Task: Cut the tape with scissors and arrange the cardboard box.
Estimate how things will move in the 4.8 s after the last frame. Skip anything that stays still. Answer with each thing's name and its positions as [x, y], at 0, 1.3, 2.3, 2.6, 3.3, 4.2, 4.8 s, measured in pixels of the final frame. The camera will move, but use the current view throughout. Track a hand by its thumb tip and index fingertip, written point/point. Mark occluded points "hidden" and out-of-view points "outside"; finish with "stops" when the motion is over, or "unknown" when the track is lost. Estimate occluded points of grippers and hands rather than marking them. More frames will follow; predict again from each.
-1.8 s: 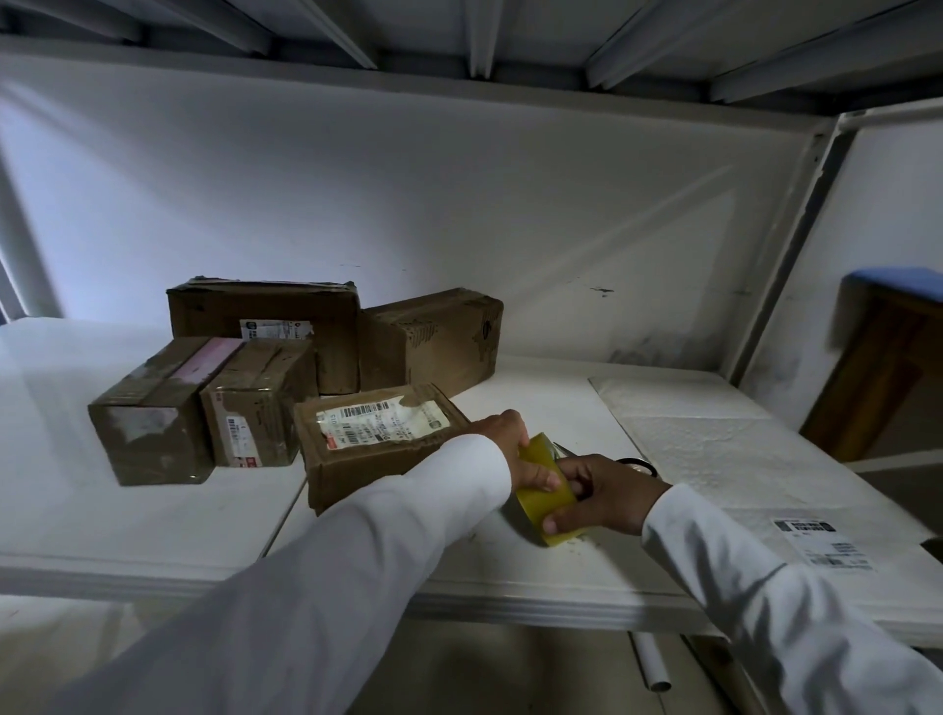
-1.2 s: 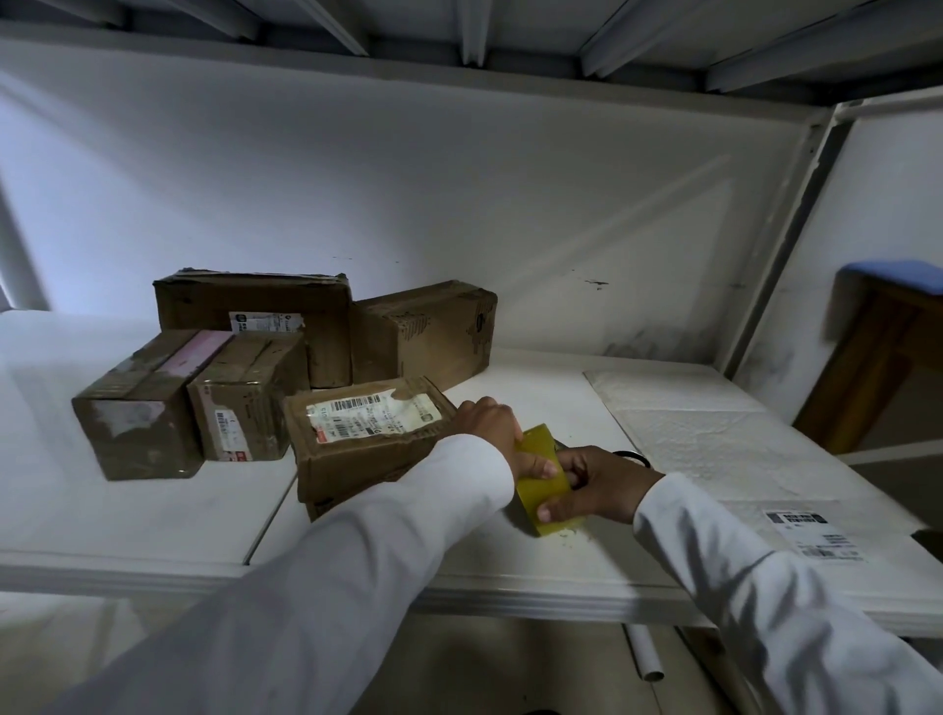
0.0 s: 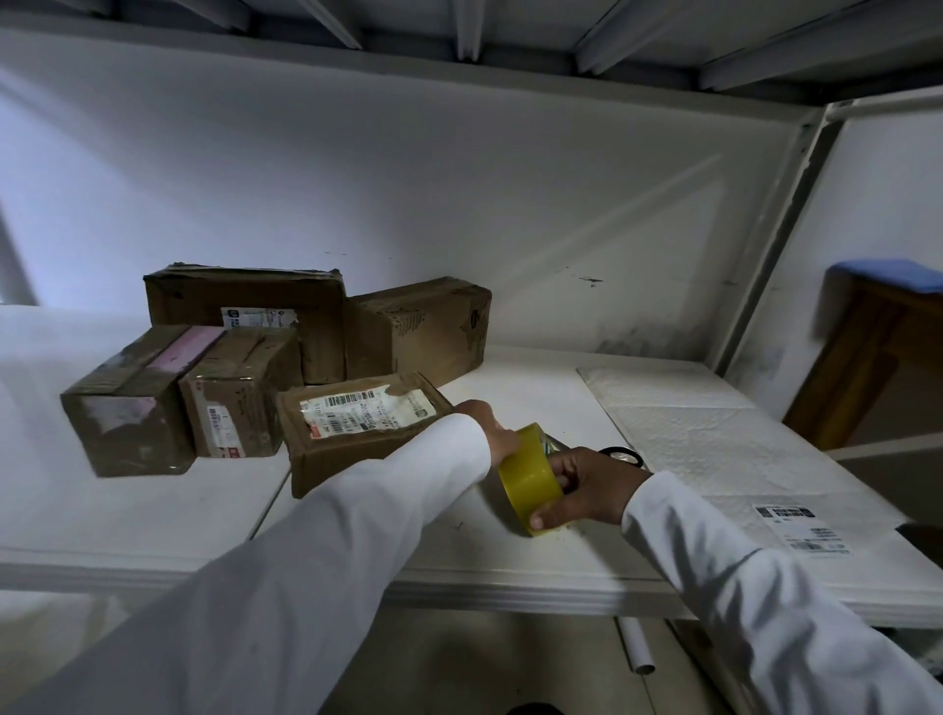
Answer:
yellow tape roll: [532, 479] [532, 477] [527, 471] [540, 470] [537, 457] [504, 464] [485, 505]
small cardboard box with torn white barcode label: [361, 431] [361, 431] [361, 431] [361, 431] [361, 431] [365, 441] [372, 447]
left hand: [513, 432]/[494, 439] [532, 423]/[532, 424] [509, 432]/[502, 428] [494, 423]/[493, 428] [459, 394]/[462, 394] [389, 372]/[404, 375] [391, 378]/[399, 387]
right hand: [527, 531]/[521, 503] [533, 521]/[525, 499] [520, 489]/[517, 486] [524, 437]/[537, 457] [524, 371]/[529, 414] [517, 354]/[488, 400] [461, 423]/[450, 435]

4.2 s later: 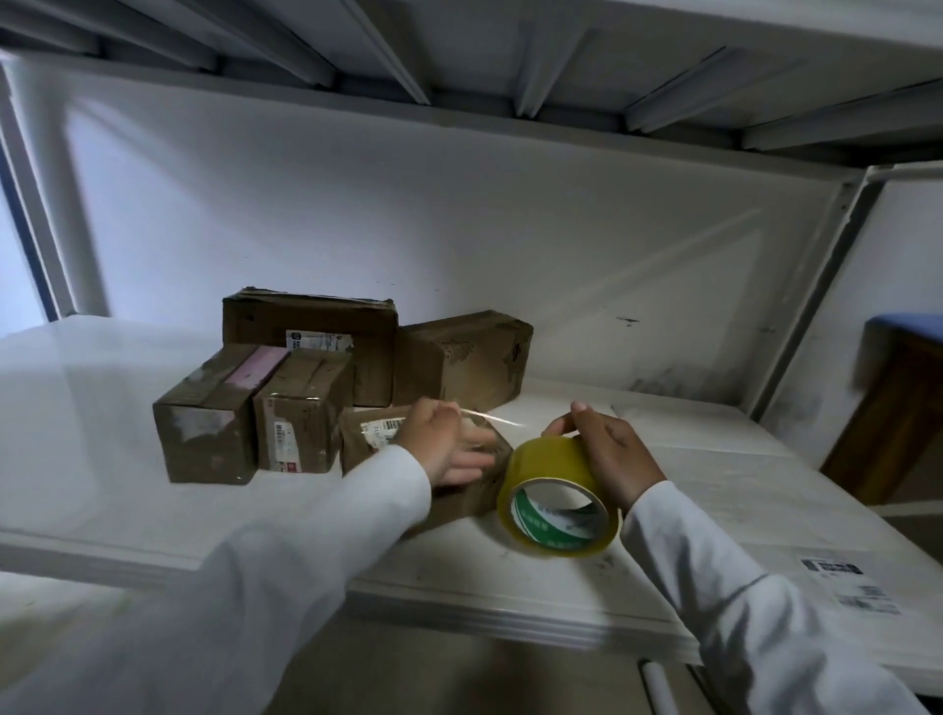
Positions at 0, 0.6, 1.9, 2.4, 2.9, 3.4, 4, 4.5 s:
yellow tape roll: [558, 497] [541, 536] [571, 545] [569, 545] [575, 559] [593, 567] [585, 554] [582, 528]
small cardboard box with torn white barcode label: [427, 466] [436, 472] [441, 472] [457, 467] [462, 437] [462, 437] [481, 469] [465, 455]
left hand: [453, 402]/[464, 405] [455, 408]/[463, 417] [420, 431]/[401, 446] [470, 454]/[470, 403] [596, 512]/[570, 469] [536, 420]/[536, 446] [489, 396]/[481, 418] [465, 423]/[459, 395]
right hand: [574, 392]/[545, 434] [518, 454]/[507, 465] [543, 467]/[540, 482] [541, 468]/[540, 482] [550, 476]/[550, 491] [569, 471]/[554, 492] [558, 455]/[546, 471] [555, 450]/[548, 456]

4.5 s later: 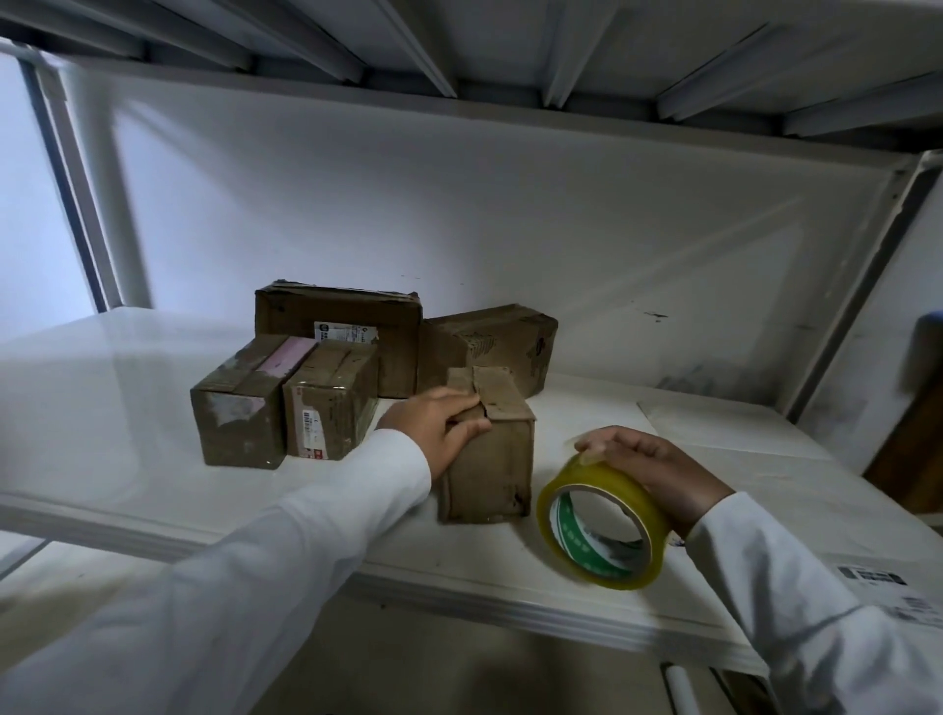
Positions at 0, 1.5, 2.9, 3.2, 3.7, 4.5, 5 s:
yellow tape roll: [603, 522] [608, 485] [582, 527] [587, 519] [571, 549] [502, 372] [446, 369]
small cardboard box with torn white barcode label: [486, 447] [496, 467] [496, 488] [496, 485] [491, 479] [456, 443] [448, 467]
left hand: [487, 415]/[481, 387] [527, 343]/[508, 376] [579, 417]/[547, 378] [568, 426]/[532, 368] [577, 446]/[558, 402] [400, 358]/[407, 375] [405, 380]/[398, 406]
right hand: [576, 443]/[569, 449] [559, 395]/[563, 385] [554, 431]/[552, 470] [575, 449]/[574, 495] [531, 479]/[548, 515] [504, 325]/[505, 342] [449, 336]/[453, 364]

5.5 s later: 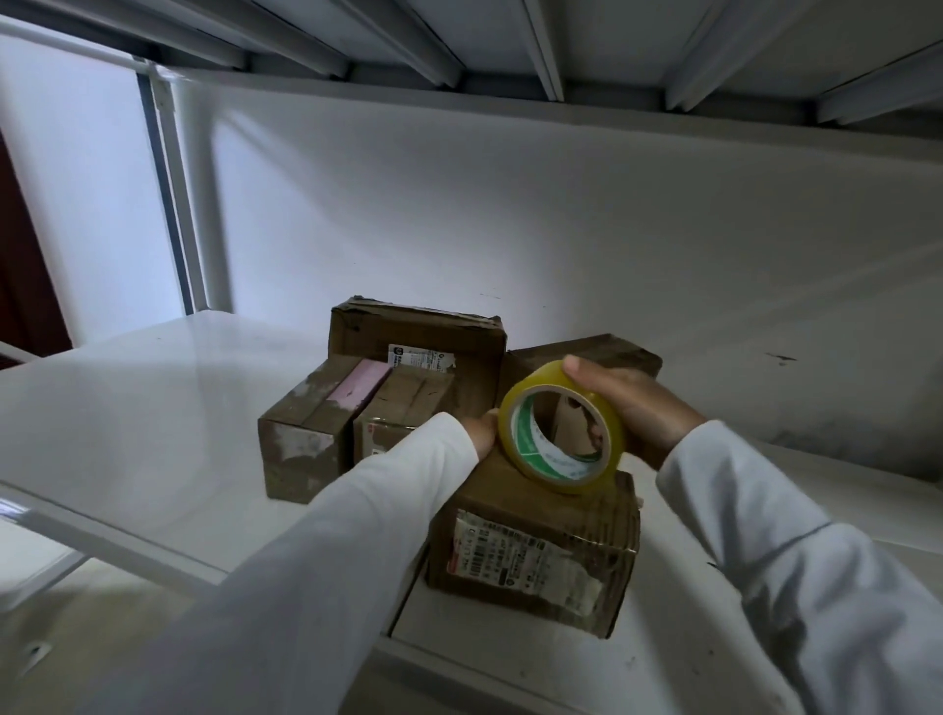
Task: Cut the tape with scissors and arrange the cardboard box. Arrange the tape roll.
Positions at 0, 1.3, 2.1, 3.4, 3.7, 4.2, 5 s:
yellow tape roll: [561, 427] [706, 562] [640, 386] [768, 564] [735, 564] [720, 596] [726, 622]
small cardboard box with torn white barcode label: [536, 537] [549, 537] [599, 527] [601, 523] [606, 522] [601, 481] [601, 481]
left hand: [485, 423]/[468, 442] [541, 439]/[488, 391] [650, 395]/[585, 362] [658, 468]/[654, 418] [664, 478]/[689, 409] [744, 605]/[717, 507] [779, 669]/[736, 552]
right hand: [557, 360]/[548, 400] [683, 496]/[691, 536] [657, 298]/[630, 357] [754, 477]/[743, 524] [745, 476]/[718, 514] [735, 529]/[699, 548] [745, 543]/[698, 555]

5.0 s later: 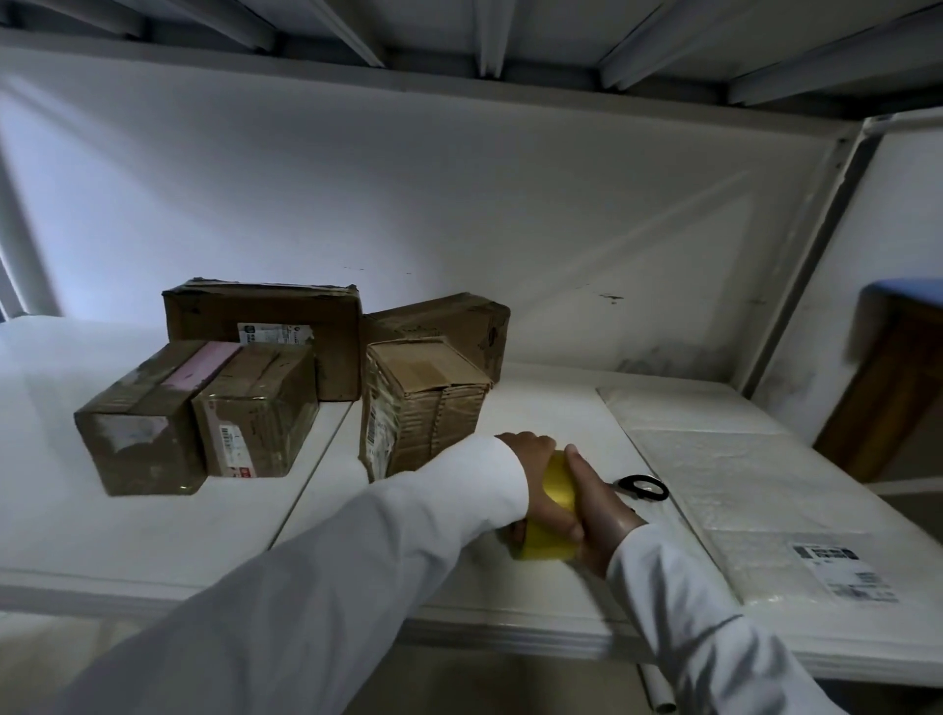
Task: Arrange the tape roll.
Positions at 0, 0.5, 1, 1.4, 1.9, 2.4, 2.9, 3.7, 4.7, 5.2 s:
yellow tape roll: [547, 509] [541, 514] [546, 517] [559, 503] [527, 433] [528, 422] [530, 421] [536, 409] [544, 417] [549, 411]
left hand: [576, 531]/[555, 454] [563, 487]/[545, 451] [570, 509]/[539, 452] [571, 464]/[540, 444] [495, 381]/[497, 399] [492, 373]/[495, 401] [493, 373]/[500, 389] [525, 383]/[527, 376] [530, 392]/[528, 388] [523, 396]/[516, 403]
right hand: [558, 444]/[529, 463] [564, 459]/[532, 491] [564, 452]/[540, 482] [580, 439]/[560, 478] [548, 378]/[541, 408] [546, 372]/[540, 396] [542, 368]/[536, 395] [530, 359]/[490, 386] [536, 366]/[495, 398] [536, 371]/[501, 396]

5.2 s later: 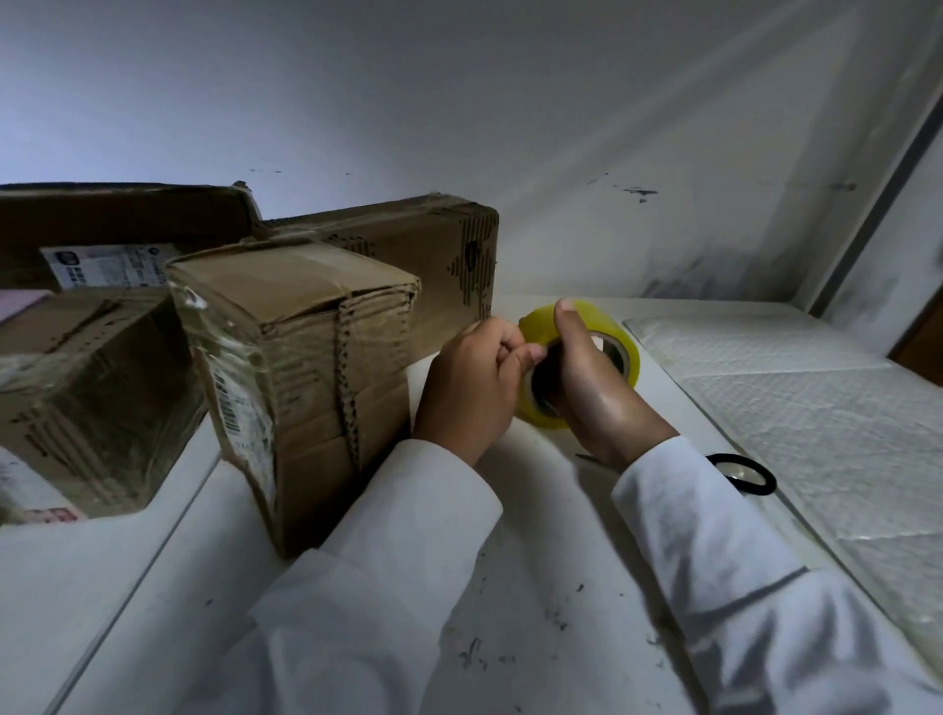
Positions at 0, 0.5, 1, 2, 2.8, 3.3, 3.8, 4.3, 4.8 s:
yellow tape roll: [575, 364] [572, 361] [574, 361] [568, 388] [580, 383] [541, 352] [536, 352] stops
left hand: [532, 343]/[521, 356] [546, 335]/[522, 331] [540, 342]/[524, 355] [595, 385]/[577, 306] [599, 355]/[559, 395] [543, 350]/[530, 338] [517, 356]/[509, 372] [540, 337]/[514, 296] [529, 352]/[507, 308]
right hand: [551, 302]/[495, 345] [555, 294]/[506, 325] [545, 307]/[505, 337] [563, 295]/[509, 350] [640, 300]/[628, 320] [562, 307]/[550, 349] [544, 303]/[555, 359] [552, 328]/[556, 364] [553, 330]/[574, 367]

